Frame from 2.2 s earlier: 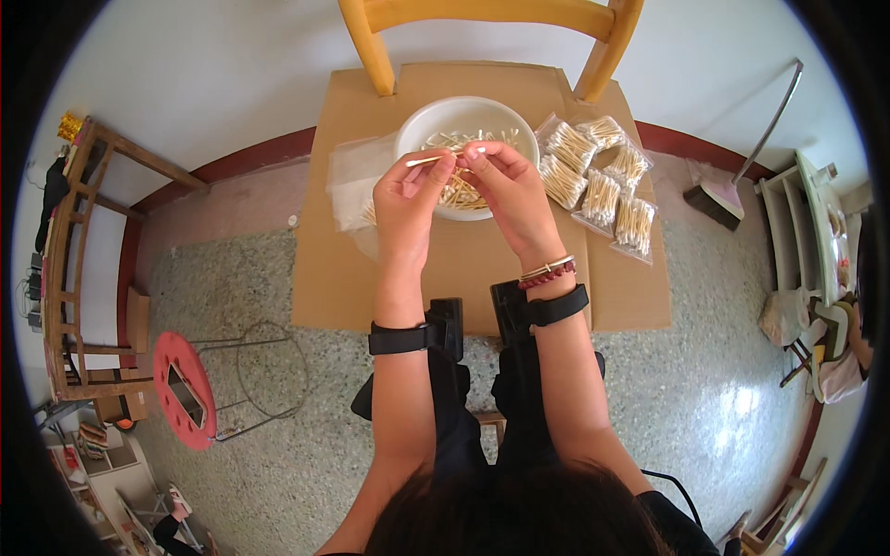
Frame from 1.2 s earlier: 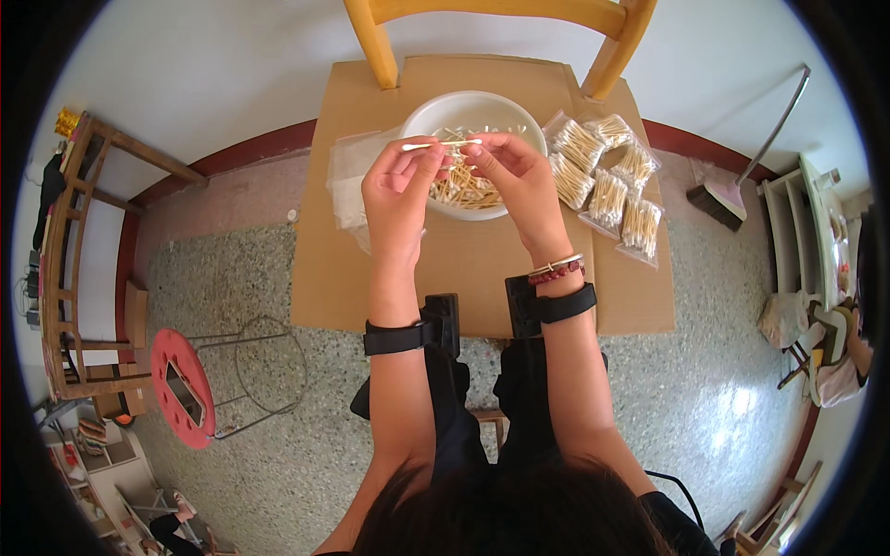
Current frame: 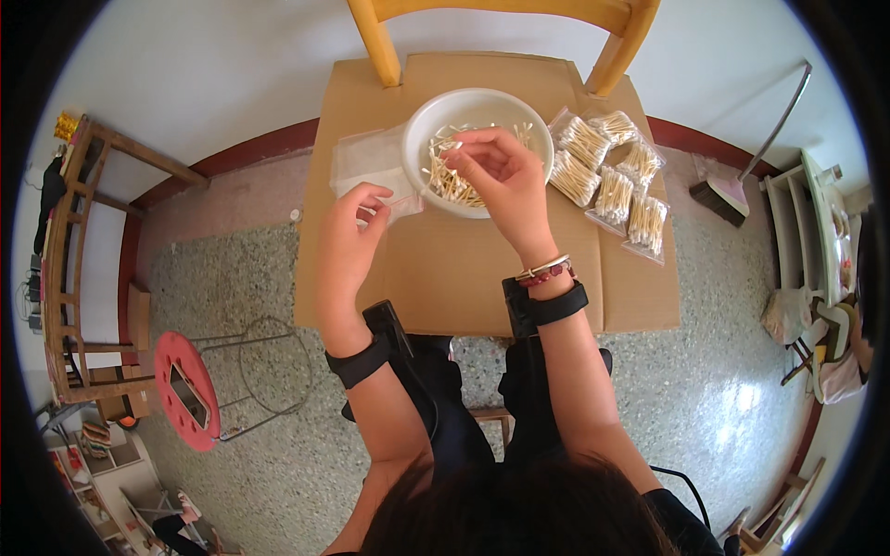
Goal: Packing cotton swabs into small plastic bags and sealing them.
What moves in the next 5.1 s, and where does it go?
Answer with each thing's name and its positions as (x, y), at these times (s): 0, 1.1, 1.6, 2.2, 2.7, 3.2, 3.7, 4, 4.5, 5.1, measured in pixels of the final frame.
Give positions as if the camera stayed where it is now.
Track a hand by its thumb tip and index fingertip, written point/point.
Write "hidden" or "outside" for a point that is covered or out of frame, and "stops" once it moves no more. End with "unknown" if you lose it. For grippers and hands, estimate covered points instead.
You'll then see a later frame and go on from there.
small clear plastic bag partly filled with swabs: (395, 204) (365, 233) (373, 218) (377, 202) (371, 197) (388, 227) (361, 221) stops
wooden cotton swab: hidden hidden hidden hidden hidden hidden (477, 158) (449, 155) (458, 156) (438, 143)
left hand: (384, 210)/(388, 199) (365, 207)/(368, 186) (359, 191)/(360, 186) (362, 190)/(365, 190) (346, 191)/(347, 187) (355, 234)/(362, 222) (355, 205)/(355, 197) (433, 172)/(427, 155) (451, 167)/(449, 152) (434, 150)/(432, 138)
right hand: (455, 155)/(457, 141) (383, 229)/(387, 222) (392, 218)/(395, 205) (399, 190)/(398, 179) (404, 191)/(402, 175) (472, 174)/(476, 159) (471, 170)/(478, 146) (458, 155)/(461, 145) (452, 165)/(454, 149) (450, 146)/(444, 144)

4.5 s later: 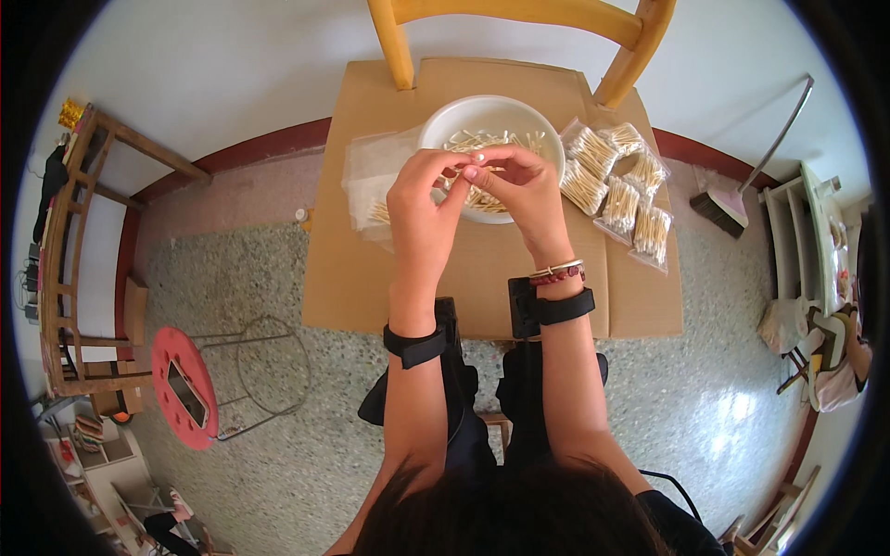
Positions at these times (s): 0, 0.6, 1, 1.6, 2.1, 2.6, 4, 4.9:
small clear plastic bag partly filled with swabs: (381, 222) (381, 222) (381, 222) (392, 222) (400, 222) (399, 212) (382, 219) (384, 188)
wooden cotton swab: (473, 161) (455, 147) (461, 155) (428, 154) (461, 139) (464, 150) hidden hidden
left hand: (466, 172)/(464, 157) (451, 154)/(449, 142) (449, 166)/(446, 146) (442, 153)/(443, 143) (429, 232)/(412, 228) (399, 238)/(395, 235) (373, 200)/(369, 198) (354, 182)/(351, 177)
right hand: (467, 170)/(468, 154) (467, 151)/(460, 148) (469, 155)/(473, 149) (460, 149)/(458, 143) (486, 134)/(480, 136) (465, 149)/(465, 144) (389, 204)/(400, 195) (452, 171)/(448, 161)

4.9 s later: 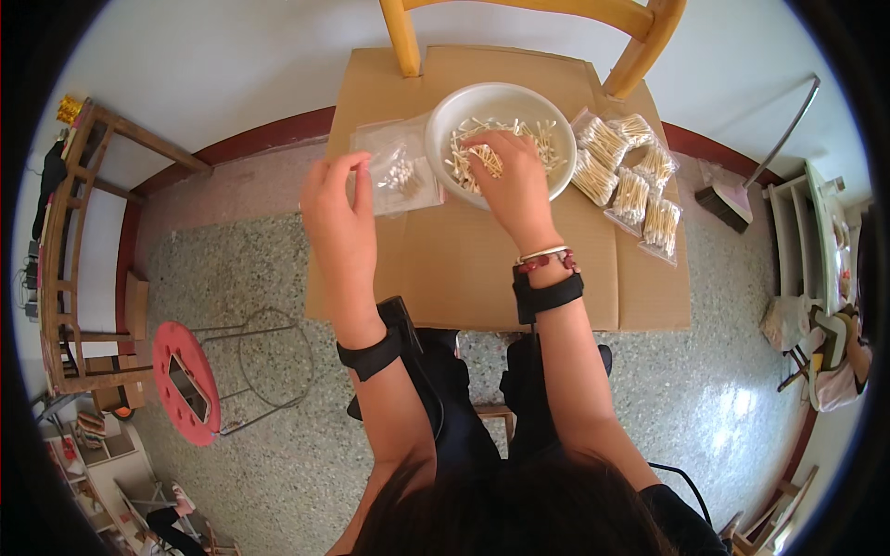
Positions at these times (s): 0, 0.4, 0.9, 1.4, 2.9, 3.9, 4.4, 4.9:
small clear plastic bag partly filled with swabs: (396, 174) (419, 232) (390, 241) stops
wooden cotton swab: hidden hidden (467, 151) (440, 154) (445, 144) (455, 138) (462, 131) (486, 142)
left hand: (365, 168)/(361, 163) (417, 232)/(408, 225) (447, 176)/(437, 164) (453, 157)/(446, 156) (453, 143)/(444, 142) (458, 143)/(448, 145) (449, 134)/(451, 129) (475, 149)/(477, 139)
right hand: (465, 158)/(461, 148) (497, 176)/(489, 167) (476, 159)/(478, 150) (597, 148)/(601, 124) (657, 204)/(647, 186) (539, 129)/(526, 119) (506, 152)/(487, 144) (494, 146)/(488, 140)

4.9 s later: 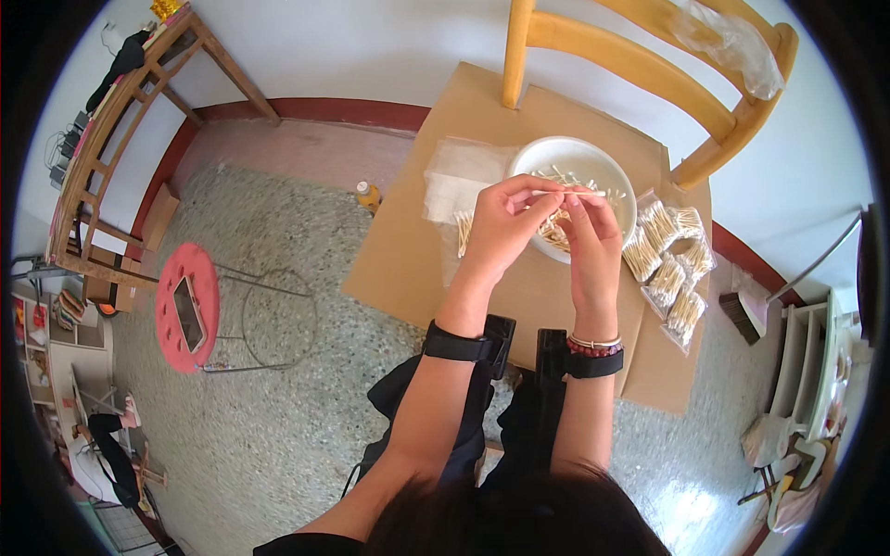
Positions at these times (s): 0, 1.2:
left hand: (558, 197)/(561, 188) (540, 174)/(530, 155)

